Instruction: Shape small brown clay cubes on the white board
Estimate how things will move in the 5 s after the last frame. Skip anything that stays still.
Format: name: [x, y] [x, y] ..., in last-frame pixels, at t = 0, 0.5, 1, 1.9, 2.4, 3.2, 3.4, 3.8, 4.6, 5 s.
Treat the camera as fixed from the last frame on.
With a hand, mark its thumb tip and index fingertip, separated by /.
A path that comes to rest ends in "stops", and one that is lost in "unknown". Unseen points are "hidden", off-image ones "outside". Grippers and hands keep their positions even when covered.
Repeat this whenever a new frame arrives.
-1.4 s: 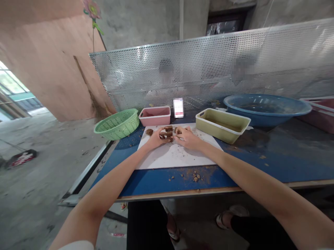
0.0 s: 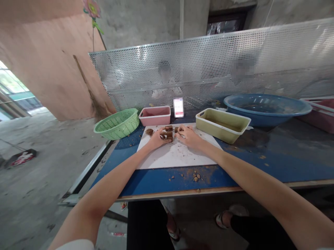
left hand: [173, 141]/[170, 129] [162, 140]/[164, 134] [165, 142]/[168, 138] [166, 141]/[166, 136] [172, 141]/[170, 128] [173, 140]/[169, 128] [174, 139]/[169, 129] [173, 137]/[172, 130] [172, 141]/[172, 129] [172, 142]/[173, 128]
right hand: [176, 134]/[177, 140] [173, 142]/[173, 137] [171, 143]/[172, 143] [173, 140]/[173, 139] [175, 138]/[175, 138] stops

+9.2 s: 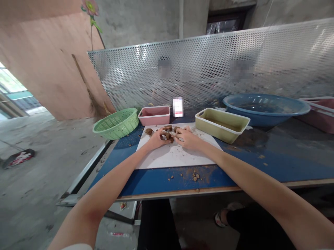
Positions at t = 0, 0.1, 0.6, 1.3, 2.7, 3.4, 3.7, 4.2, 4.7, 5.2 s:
left hand: [172, 142]/[170, 128] [172, 142]/[171, 128] [169, 140]/[169, 132] [169, 139]/[168, 137] [170, 140]/[167, 139] [172, 141]/[172, 131] [172, 140]/[171, 131] [170, 140]/[171, 134] stops

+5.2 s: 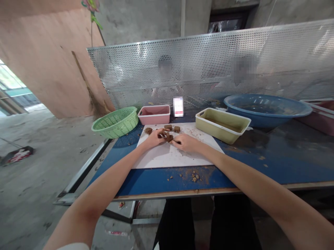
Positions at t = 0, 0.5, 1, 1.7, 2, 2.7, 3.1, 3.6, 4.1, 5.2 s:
small brown clay cube: [169, 138] [170, 138] [169, 137] [169, 137] [168, 137] [168, 137] [169, 138] [168, 137] [167, 134] [168, 131]
left hand: [169, 139]/[170, 134] [168, 140]/[170, 132] [167, 140]/[170, 132] [169, 141]/[171, 130] [170, 141]/[171, 130] [170, 140]/[170, 130] [170, 141]/[171, 134] [170, 141]/[170, 129] [169, 136]/[168, 128] [168, 134]/[167, 125]
right hand: [172, 142]/[177, 148] [174, 137]/[176, 142] [171, 139]/[172, 135] [175, 136]/[178, 141] [174, 140]/[176, 144] [175, 136]/[174, 139] [173, 141]/[174, 144] [174, 141]/[176, 145] [175, 136]/[174, 135] [174, 134]/[175, 135]

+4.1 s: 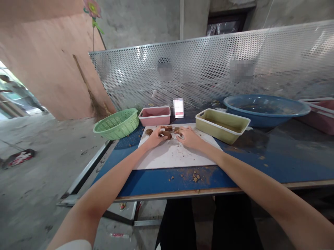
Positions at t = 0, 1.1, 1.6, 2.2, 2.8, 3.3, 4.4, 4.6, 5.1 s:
left hand: [169, 137]/[168, 129] [169, 135]/[168, 126] [167, 131]/[164, 124] [170, 134]/[167, 126] [172, 137]/[168, 129] [172, 138]/[170, 131] [171, 137]/[173, 134] stops
right hand: [176, 136]/[175, 136] [174, 135]/[175, 136] [173, 138]/[168, 130] [173, 138]/[166, 129] [175, 135]/[170, 129] [177, 132]/[174, 127] unknown

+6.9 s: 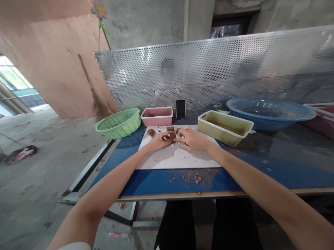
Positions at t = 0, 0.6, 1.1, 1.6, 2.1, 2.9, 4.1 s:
right hand: [182, 142]/[173, 140] [183, 141]/[174, 140] [182, 143]/[173, 141] [182, 142]/[174, 141] [179, 141]/[177, 140] [175, 138]/[178, 139] [176, 136]/[178, 137]

